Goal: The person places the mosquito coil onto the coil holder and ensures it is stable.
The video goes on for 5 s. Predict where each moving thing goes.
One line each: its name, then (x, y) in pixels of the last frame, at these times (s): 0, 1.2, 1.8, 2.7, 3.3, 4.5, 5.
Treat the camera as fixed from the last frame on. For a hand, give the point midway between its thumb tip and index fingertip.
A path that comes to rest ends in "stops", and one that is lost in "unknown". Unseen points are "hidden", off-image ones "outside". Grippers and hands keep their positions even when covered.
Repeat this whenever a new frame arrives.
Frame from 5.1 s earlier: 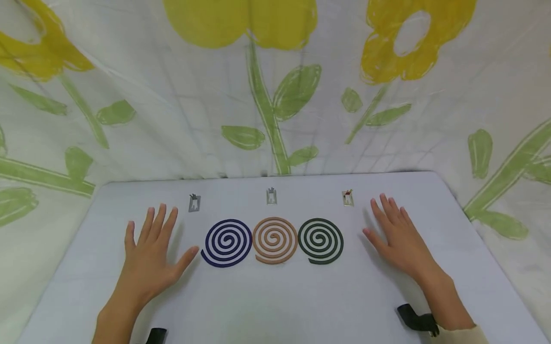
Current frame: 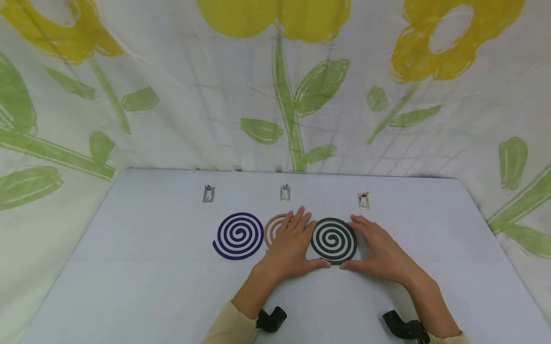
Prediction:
dark green mosquito coil: (334, 240) (335, 232) (336, 227) (343, 208) (347, 197) (356, 194) (366, 189)
left hand: (319, 243) (320, 234) (320, 229) (328, 211) (334, 196) (339, 188) (350, 183)
right hand: (342, 245) (344, 238) (344, 233) (352, 215) (355, 203) (365, 192) (375, 180)

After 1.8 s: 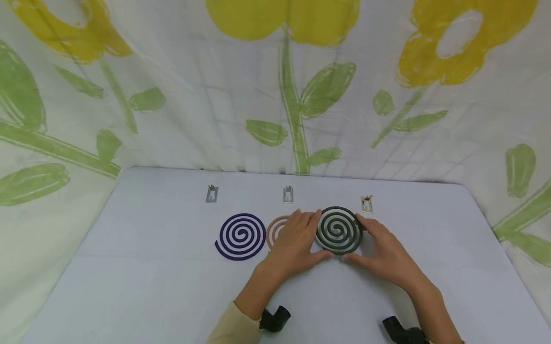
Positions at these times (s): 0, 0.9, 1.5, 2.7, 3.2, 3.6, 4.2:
dark green mosquito coil: (339, 230) (346, 211) (350, 201) (360, 197) (370, 192) (369, 193) (367, 196)
left hand: (323, 232) (331, 214) (337, 199) (343, 191) (354, 186) (353, 187) (350, 189)
right hand: (347, 236) (356, 218) (358, 206) (369, 195) (379, 183) (378, 184) (374, 188)

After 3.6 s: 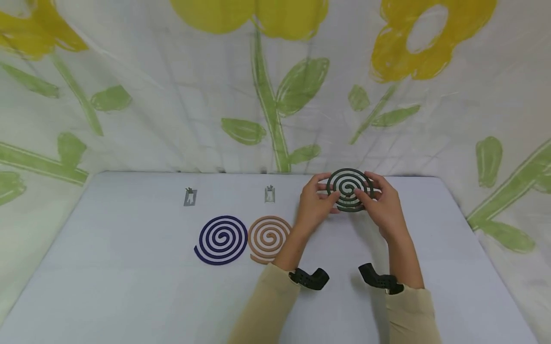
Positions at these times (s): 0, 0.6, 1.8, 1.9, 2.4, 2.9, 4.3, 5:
right hand: (357, 180) (354, 184) (353, 189) (352, 189) (350, 189) (353, 185) stops

